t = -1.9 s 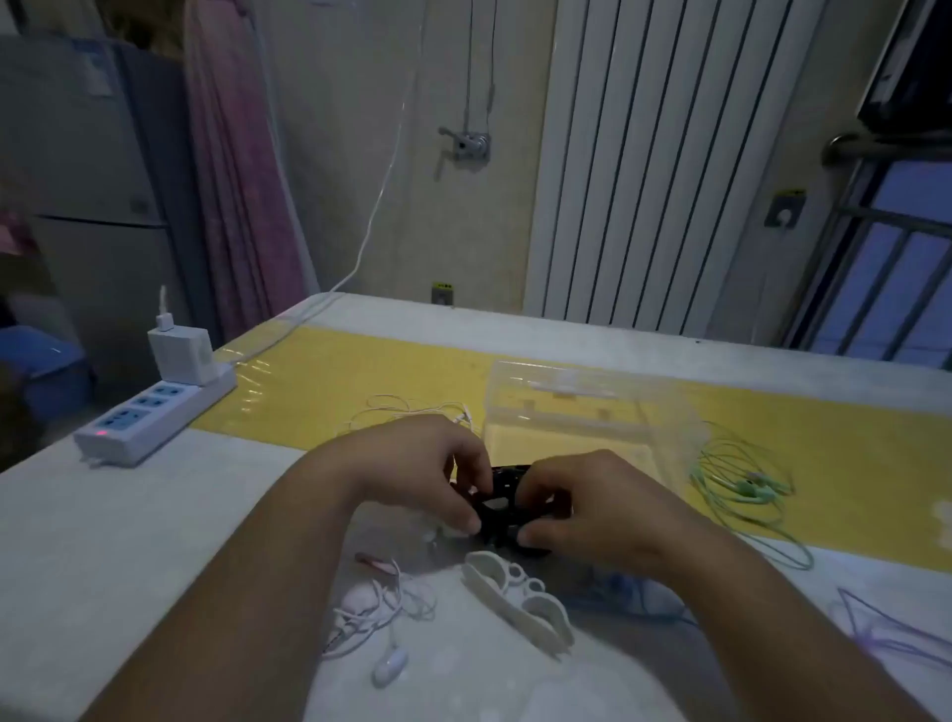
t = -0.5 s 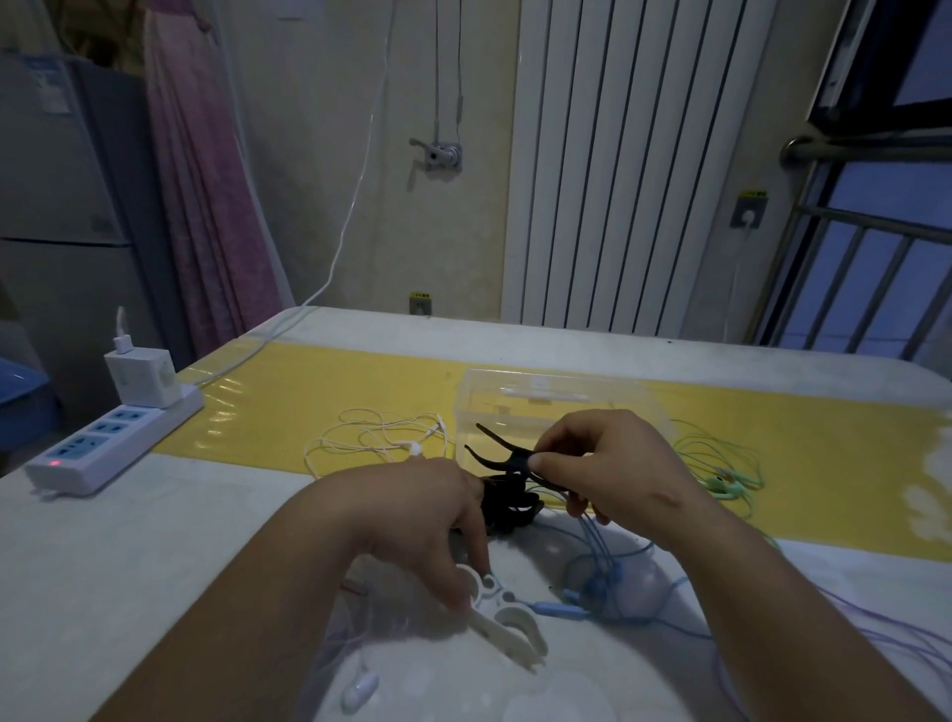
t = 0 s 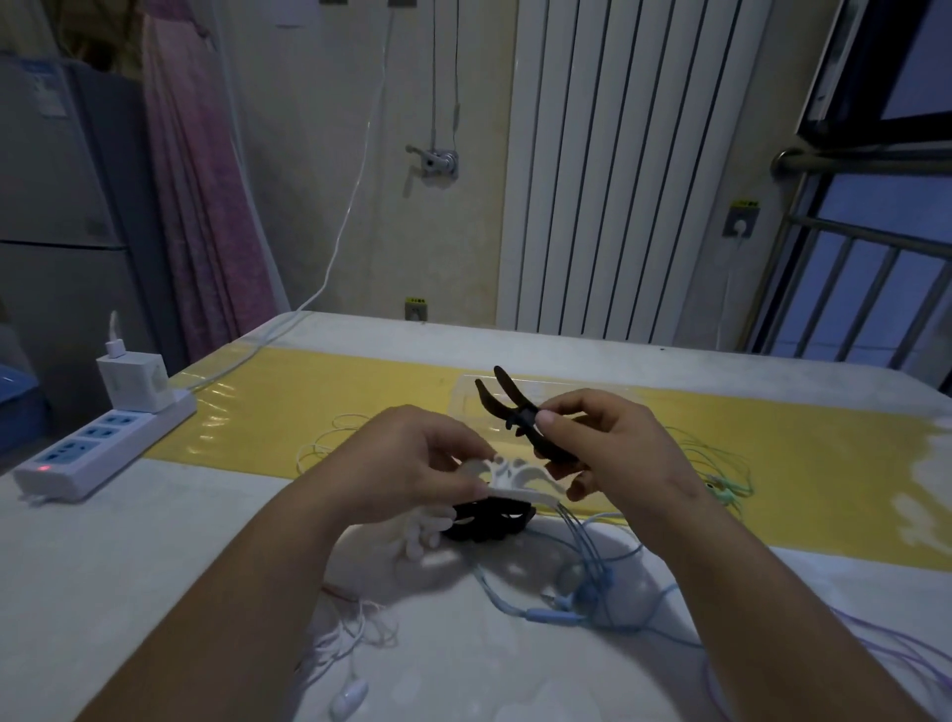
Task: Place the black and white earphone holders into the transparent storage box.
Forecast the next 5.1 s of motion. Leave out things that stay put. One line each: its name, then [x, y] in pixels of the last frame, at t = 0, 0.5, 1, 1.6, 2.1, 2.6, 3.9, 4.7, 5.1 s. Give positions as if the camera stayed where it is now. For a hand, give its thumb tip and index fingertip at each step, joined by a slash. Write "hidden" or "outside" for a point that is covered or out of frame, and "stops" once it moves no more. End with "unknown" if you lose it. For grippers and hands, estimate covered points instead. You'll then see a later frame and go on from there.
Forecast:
black earphone holder: [527, 418] [555, 340] [499, 391] [499, 462] stops
white earphone holder: [510, 479] [542, 384] [544, 361] [511, 443] stops
bunch of black earphone holders: [491, 518] [491, 518] [491, 518] [491, 518] [491, 518] [476, 515] [523, 518] [493, 530] [491, 522]
left hand: [485, 488]/[495, 462] [471, 365]/[468, 352] [453, 407]/[464, 400] stops
right hand: [541, 418]/[535, 421] [553, 368]/[552, 351] [521, 390]/[506, 379] [516, 403]/[506, 396] [506, 433]/[482, 431] [480, 522]/[458, 490] [507, 514]/[516, 459] [498, 525]/[504, 519] [478, 532]/[500, 510]

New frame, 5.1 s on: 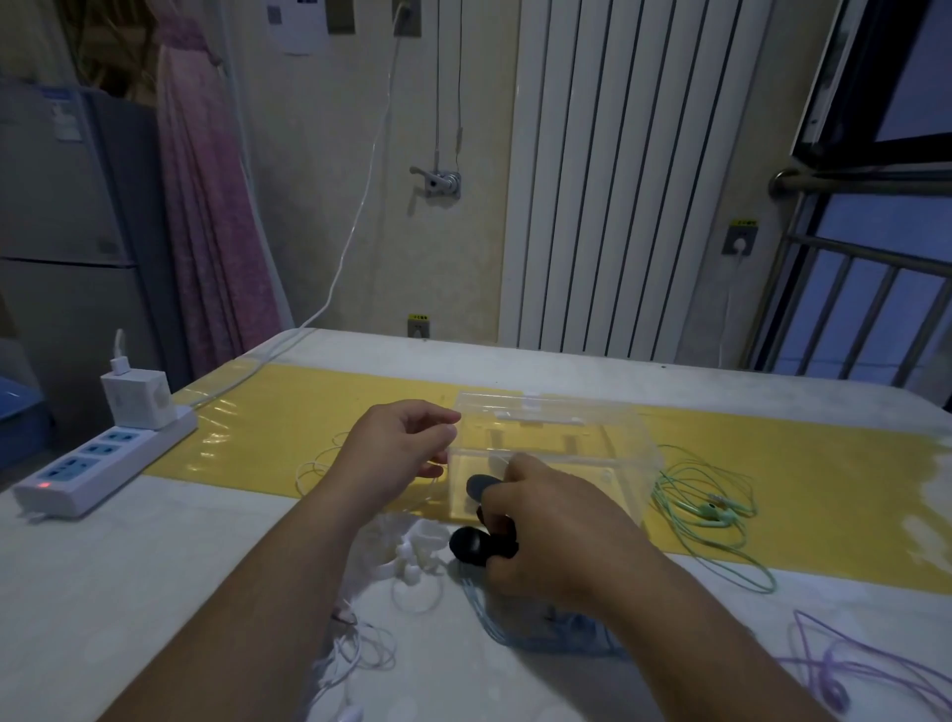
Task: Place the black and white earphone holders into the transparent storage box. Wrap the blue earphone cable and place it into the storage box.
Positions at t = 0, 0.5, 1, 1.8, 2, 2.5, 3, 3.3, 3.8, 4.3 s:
bunch of black earphone holders: [486, 542] [505, 427] [518, 415] [496, 456] [488, 471] stops
bunch of white earphone holders: [412, 549] [412, 549] [412, 549] [412, 549] [412, 549] [436, 536] [523, 411] [498, 450] [515, 472] [515, 472]
blue earphone cable: [553, 628] [553, 628] [553, 628] [553, 628] [553, 628] [553, 628] [553, 628] [553, 628] [553, 628] [581, 588]
left hand: [450, 426]/[461, 418] [451, 425]/[460, 422] [456, 426]/[462, 417] [454, 432]/[464, 421] [453, 431]/[465, 420] [451, 431]/[465, 421] [450, 427]/[465, 419] [451, 424]/[466, 415] [452, 419]/[464, 420] [510, 501]/[509, 493]
right hand: [476, 552]/[498, 529] [492, 442]/[511, 434] [534, 415]/[524, 388] [463, 497]/[443, 497] [413, 555]/[379, 498] [426, 554]/[408, 506] [508, 431]/[512, 383] [491, 435]/[499, 388] [551, 481]/[546, 485] [575, 525]/[576, 525]

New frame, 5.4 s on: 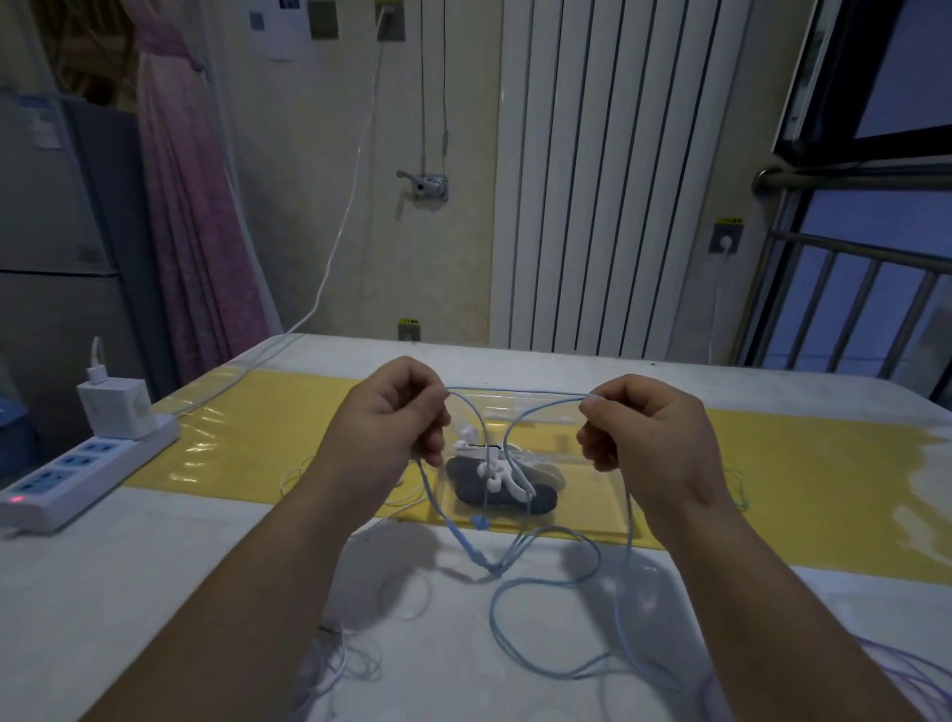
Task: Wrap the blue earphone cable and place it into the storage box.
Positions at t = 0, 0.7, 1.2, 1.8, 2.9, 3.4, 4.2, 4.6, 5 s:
blue earphone cable: [513, 551] [496, 531] [515, 532] [536, 538] [527, 529] [524, 523] [520, 527] [529, 530] [533, 529]
left hand: [437, 393]/[438, 404] [396, 359]/[395, 381] [435, 420]/[428, 435] [506, 430]/[481, 405] [471, 392]/[479, 389] [397, 351]/[400, 347] [406, 382]/[401, 429] [516, 435]/[525, 409] [456, 391]/[459, 401]
right hand: [587, 402]/[582, 419] [575, 438]/[560, 434] [662, 369]/[650, 353] [533, 416]/[538, 406] [585, 378]/[579, 409] [589, 373]/[596, 422] [610, 364]/[599, 393] [553, 389]/[548, 410] [547, 428]/[566, 438]

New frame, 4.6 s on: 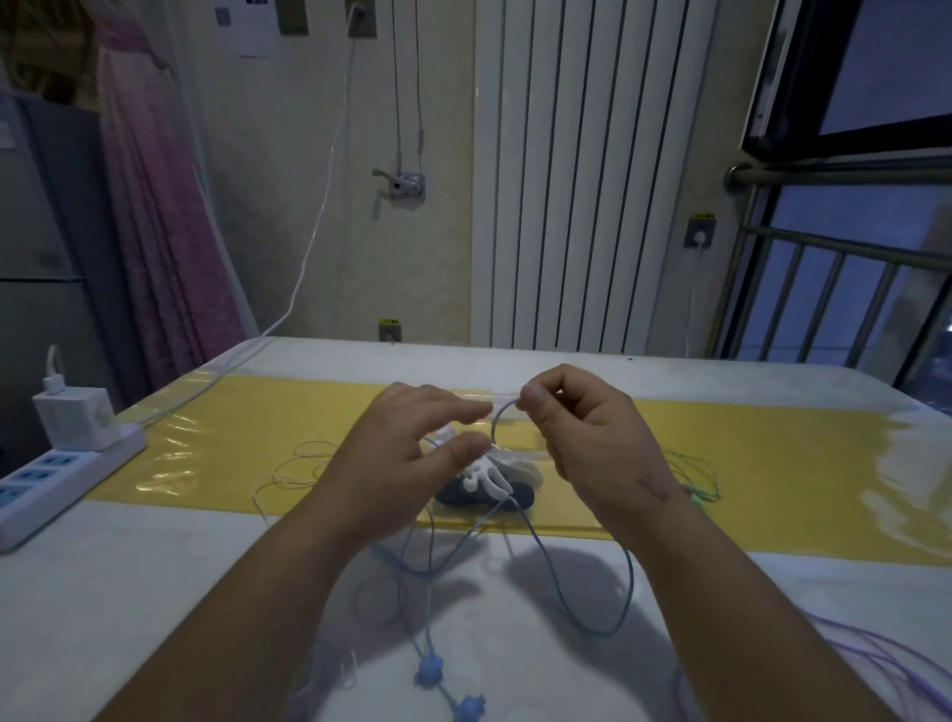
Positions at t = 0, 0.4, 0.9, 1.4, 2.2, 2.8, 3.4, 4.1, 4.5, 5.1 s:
blue earphone cable: [473, 533] [468, 530] [455, 515] [447, 531] [563, 525] [575, 547] [502, 440] [505, 497] [469, 382] [472, 380]
left hand: [486, 434]/[497, 408] [425, 391]/[428, 401] [444, 411]/[440, 408] [374, 362]/[376, 361] [366, 375]/[369, 410] [443, 388]/[447, 411] [264, 356]/[295, 367] [492, 420]/[485, 451] [366, 355]/[392, 386] [340, 351]/[372, 360]
right hand: [523, 386]/[519, 408] [518, 425]/[538, 435] [546, 407]/[534, 424] [483, 442]/[495, 465] [553, 373]/[534, 378] [510, 413]/[501, 424] [563, 382]/[568, 413] [519, 415]/[511, 426] [550, 407]/[553, 434] [577, 389]/[567, 412]

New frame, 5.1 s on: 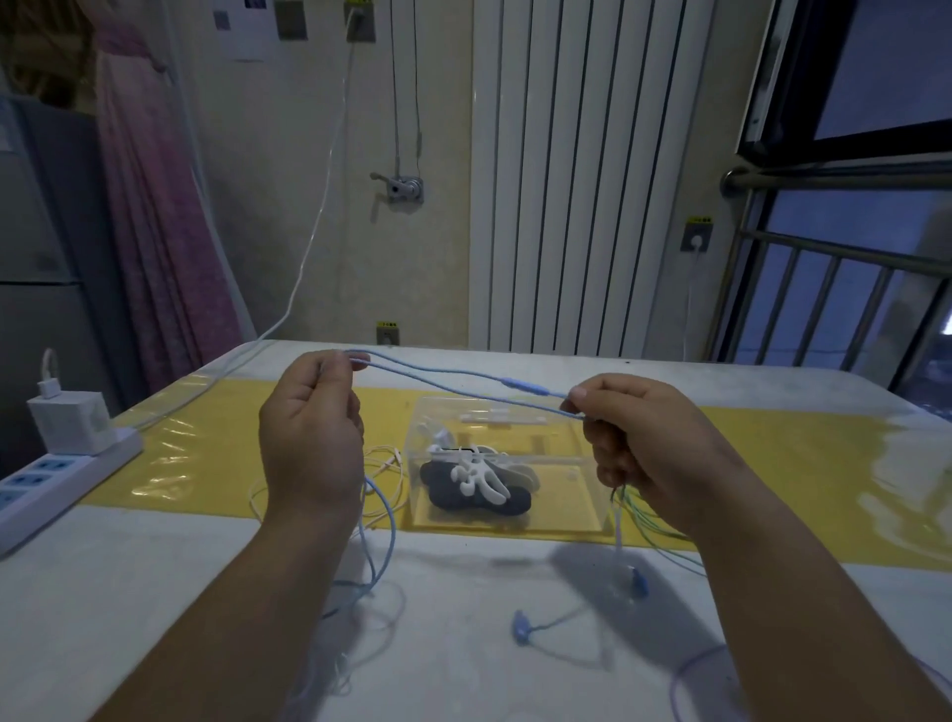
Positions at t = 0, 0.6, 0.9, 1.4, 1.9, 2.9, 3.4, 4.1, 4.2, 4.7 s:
blue earphone cable: [469, 384] [492, 445] [502, 443] [480, 399] [488, 406] [478, 416] [479, 457] [505, 442] [502, 430] [506, 425]
left hand: [337, 355]/[369, 365] [407, 423]/[424, 396] [520, 465]/[514, 454] [454, 399]/[459, 419] [483, 429]/[463, 444] [376, 383]/[400, 386] [368, 414]/[387, 420] [503, 449]/[497, 469] [489, 426]/[470, 463] [480, 485]/[505, 399]
right hand: [573, 393]/[564, 416] [552, 413]/[552, 423] [532, 406]/[522, 430] [566, 451]/[561, 468] [530, 437]/[508, 454] [571, 437]/[543, 442] [552, 415]/[553, 449] [528, 420]/[522, 448] [531, 418]/[524, 445] [538, 407]/[519, 430]

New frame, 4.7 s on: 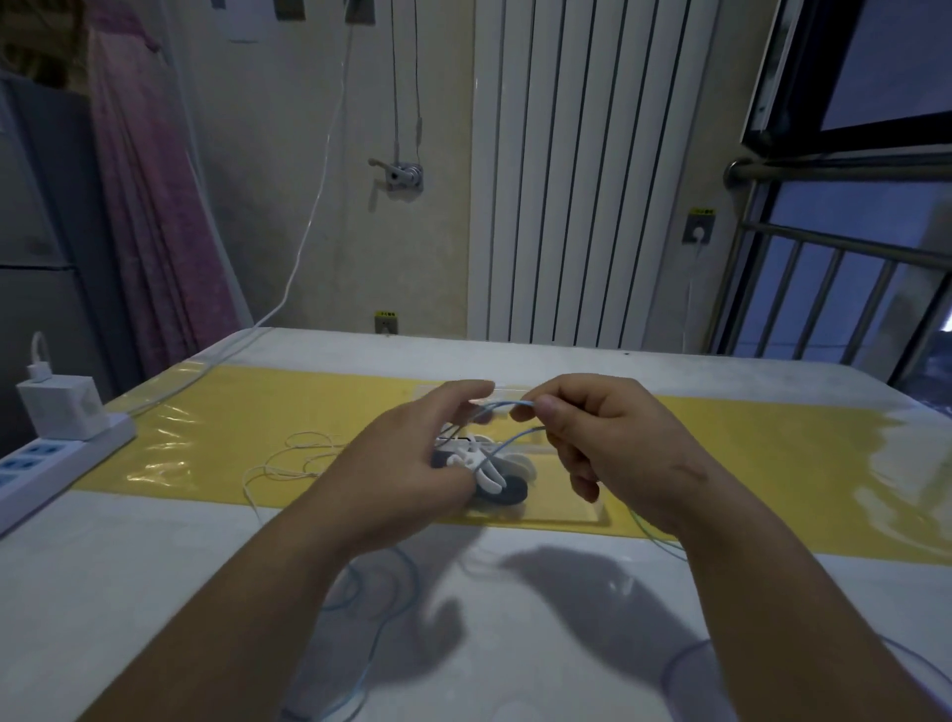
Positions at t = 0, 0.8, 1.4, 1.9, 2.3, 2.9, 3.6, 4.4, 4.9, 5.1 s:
blue earphone cable: [503, 414] [457, 429] [469, 393] [457, 421] [463, 409] [462, 429] [460, 398] [459, 397] [455, 426] [455, 436]
left hand: [475, 474]/[502, 388] [435, 402]/[450, 427] [452, 391]/[458, 374] [353, 342]/[376, 350] [359, 350]/[379, 353] [330, 349]/[360, 354] [322, 343]/[349, 343] [308, 332]/[336, 369] [274, 334]/[304, 373] [273, 330]/[306, 370]
right hand: [535, 396]/[515, 419] [537, 438]/[536, 471] [500, 387]/[478, 419] [506, 482]/[524, 497] [535, 461]/[549, 494] [554, 508]/[558, 520] [565, 436]/[545, 438] [550, 443]/[587, 458] [553, 458]/[589, 486] [537, 485]/[583, 507]

